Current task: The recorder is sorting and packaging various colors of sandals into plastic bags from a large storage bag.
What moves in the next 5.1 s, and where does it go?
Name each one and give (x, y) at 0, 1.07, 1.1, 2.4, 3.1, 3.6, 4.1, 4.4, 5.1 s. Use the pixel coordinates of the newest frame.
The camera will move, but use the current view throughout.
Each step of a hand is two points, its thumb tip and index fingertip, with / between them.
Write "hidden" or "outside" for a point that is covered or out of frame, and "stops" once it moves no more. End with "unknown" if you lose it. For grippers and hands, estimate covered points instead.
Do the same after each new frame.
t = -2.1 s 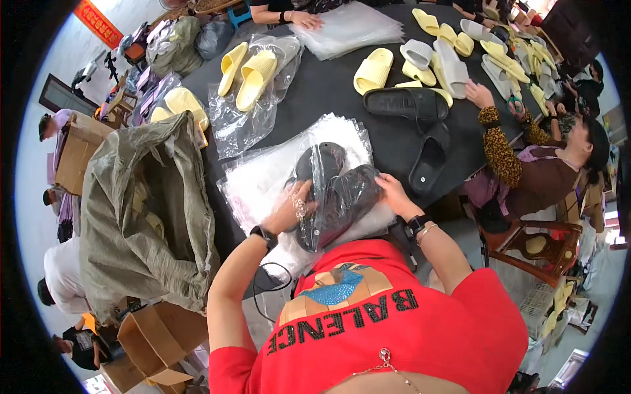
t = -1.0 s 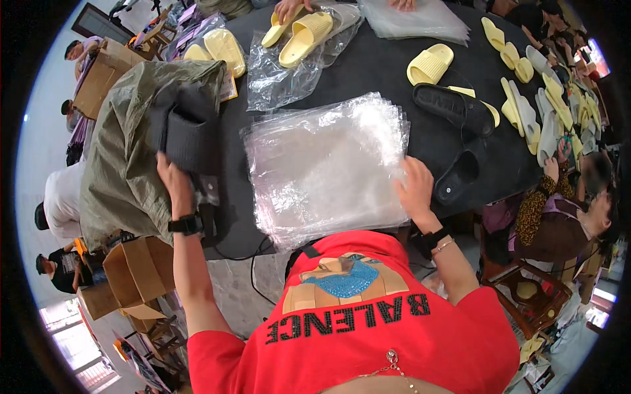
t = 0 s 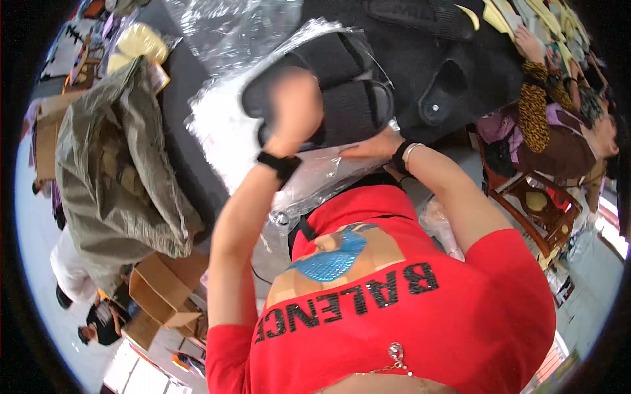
pair of black sandals: (320, 94) (232, 174) (224, 178) outside stops
pair of yellow sandals: hidden hidden hidden hidden hidden hidden (136, 191) (143, 179) (121, 147)
large green woven sack: (120, 172) (120, 172) (120, 172) (120, 172) (120, 172) (120, 172) (107, 191) (113, 210) (113, 210)
stack of clear plastic bags: (281, 133) (281, 133) (281, 133) (281, 133) (288, 119) stops
left hand: (300, 99)/(305, 86) (223, 188)/(219, 178) (214, 188)/(211, 178) (246, 143)/(225, 132) (254, 154)/(226, 151) (167, 154)/(168, 143) (124, 199)/(122, 201) (150, 177)/(143, 183) (122, 157)/(116, 155)
right hand: (343, 155)/(336, 124) (336, 91)/(333, 66) (338, 91)/(335, 67) (406, 46)/(416, 17) (358, 102)/(365, 69) (343, 105)/(341, 83) (309, 126)/(305, 103) (312, 125)/(307, 102) unknown

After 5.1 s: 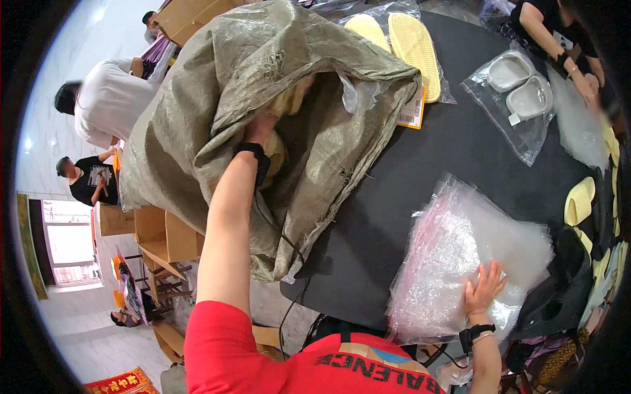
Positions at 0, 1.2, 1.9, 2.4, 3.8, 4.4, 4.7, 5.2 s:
pair of yellow sandals: (284, 104) (442, 263) (486, 290) (482, 269) (505, 287) (491, 275) (485, 264) (481, 268)
clear plastic bag: hidden (426, 221) (472, 272) (476, 272) (491, 269) (480, 267) (470, 255) (466, 257)
left hand: (276, 115)/(269, 104) (304, 318)/(309, 249) (454, 219)/(449, 199) (441, 309)/(433, 295) (463, 265)/(465, 255) (455, 280)/(465, 268) (452, 269)/(471, 246) (473, 275)/(481, 267)

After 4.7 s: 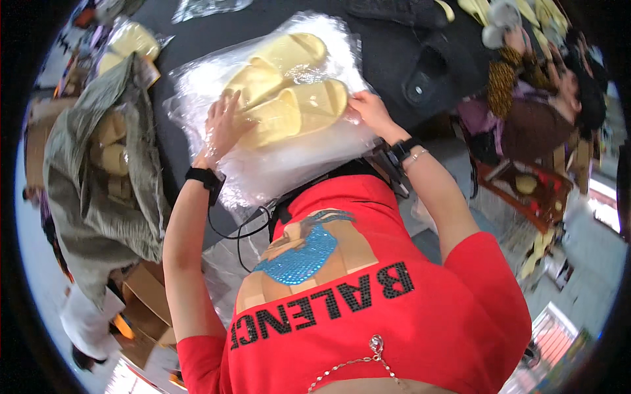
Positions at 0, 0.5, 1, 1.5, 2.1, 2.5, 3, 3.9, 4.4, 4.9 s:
pair of yellow sandals: (283, 91) (285, 98) (248, 113) (124, 127) (238, 93) (259, 88) (229, 94) outside outside outside
stack of clear plastic bags: (276, 118) (276, 118) (276, 118) (276, 118) (276, 118) (276, 118) (276, 118) (276, 118) (277, 107) (292, 104)
left hand: (248, 122)/(238, 93) (279, 107)/(282, 96) (241, 126)/(246, 115) (116, 137)/(114, 128) (234, 91)/(235, 87) (246, 99)/(248, 87) (219, 108)/(222, 98) (236, 121)/(232, 107) (196, 142)/(179, 144) (242, 145)/(221, 140)
right hand: (349, 99)/(348, 102) (349, 102)/(349, 104) (378, 110)/(377, 112) (364, 107)/(368, 89) (317, 152)/(304, 129) (319, 151)/(306, 129) (310, 135)/(303, 108) (434, 15)/(454, 6) (350, 93)/(366, 76) (363, 82)/(372, 66)

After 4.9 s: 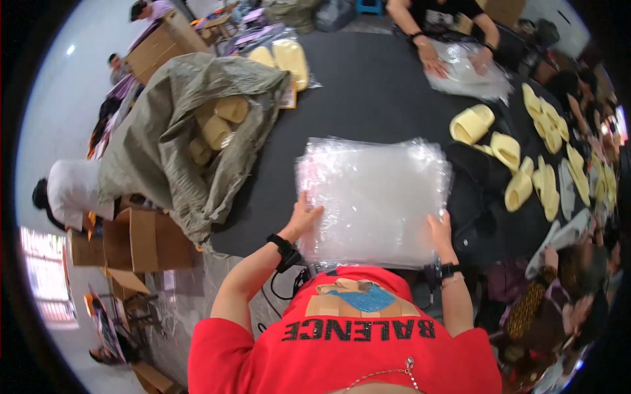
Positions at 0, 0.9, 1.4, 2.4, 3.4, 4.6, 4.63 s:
pair of yellow sandals: (214, 132) (215, 128) (217, 129) (243, 130) (356, 169) (367, 167) (367, 166)
clear plastic bag: hidden (221, 133) (222, 135) (255, 137) (350, 172) (357, 174) (358, 174)
left hand: (320, 208)/(305, 191) (225, 142)/(219, 143) (224, 139)/(225, 143) (251, 172)/(255, 158) (296, 161)/(294, 160) (325, 167)/(333, 162) (328, 164)/(336, 156)
right hand: (431, 217)/(443, 207) (384, 226)/(387, 204) (385, 230)/(389, 209) (383, 223)/(386, 202) (411, 208)/(410, 202) (407, 211)/(410, 208) (407, 211)/(409, 209)

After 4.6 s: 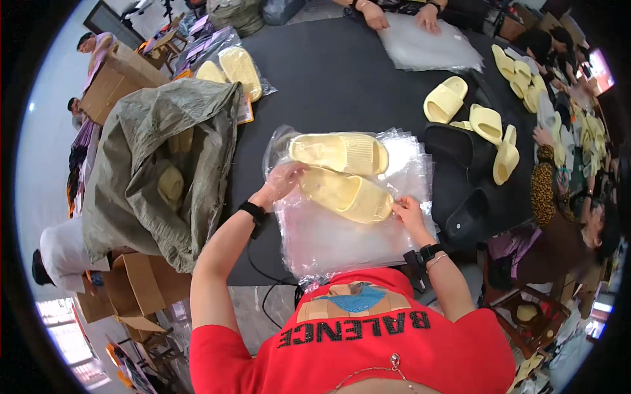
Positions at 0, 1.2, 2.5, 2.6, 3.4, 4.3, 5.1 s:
pair of yellow sandals: (342, 174) (303, 196) (279, 166) (288, 173) (256, 217) (401, 130) (536, 162)
clear plastic bag: (335, 177) (340, 203) (350, 216) (350, 216) (350, 216) hidden hidden
left hand: (302, 178)/(308, 167) (299, 209)/(301, 202) (284, 178)/(286, 167) (295, 187)/(300, 176) (254, 223)/(253, 219) (438, 144)/(442, 138) (307, 211)/(292, 187)
right hand: (393, 205)/(395, 201) (394, 204)/(397, 202) (359, 253)/(361, 225) (361, 253)/(363, 225) (366, 253)/(367, 225) (394, 218)/(401, 204) (399, 219)/(404, 205)

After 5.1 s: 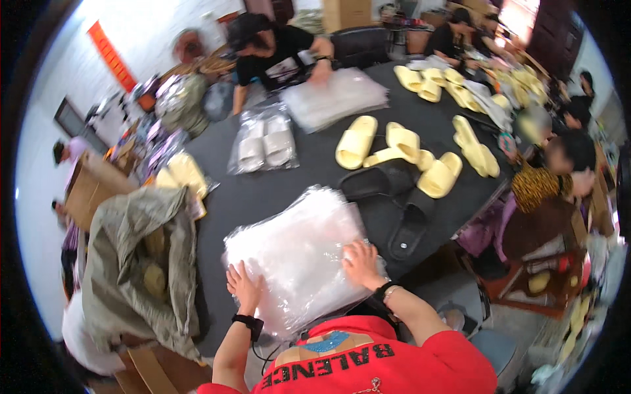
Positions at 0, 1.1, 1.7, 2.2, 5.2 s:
large green woven sack: (140, 266) (140, 266) (140, 266) (139, 282) (118, 245)
left hand: (262, 280)/(243, 263) (258, 278)/(248, 281) (253, 277)/(241, 280) (155, 301)/(130, 300) unknown
right hand: (345, 262)/(345, 248) (356, 253)/(370, 235) (326, 273)/(321, 247) (299, 300)/(292, 279) (190, 282)/(188, 276)

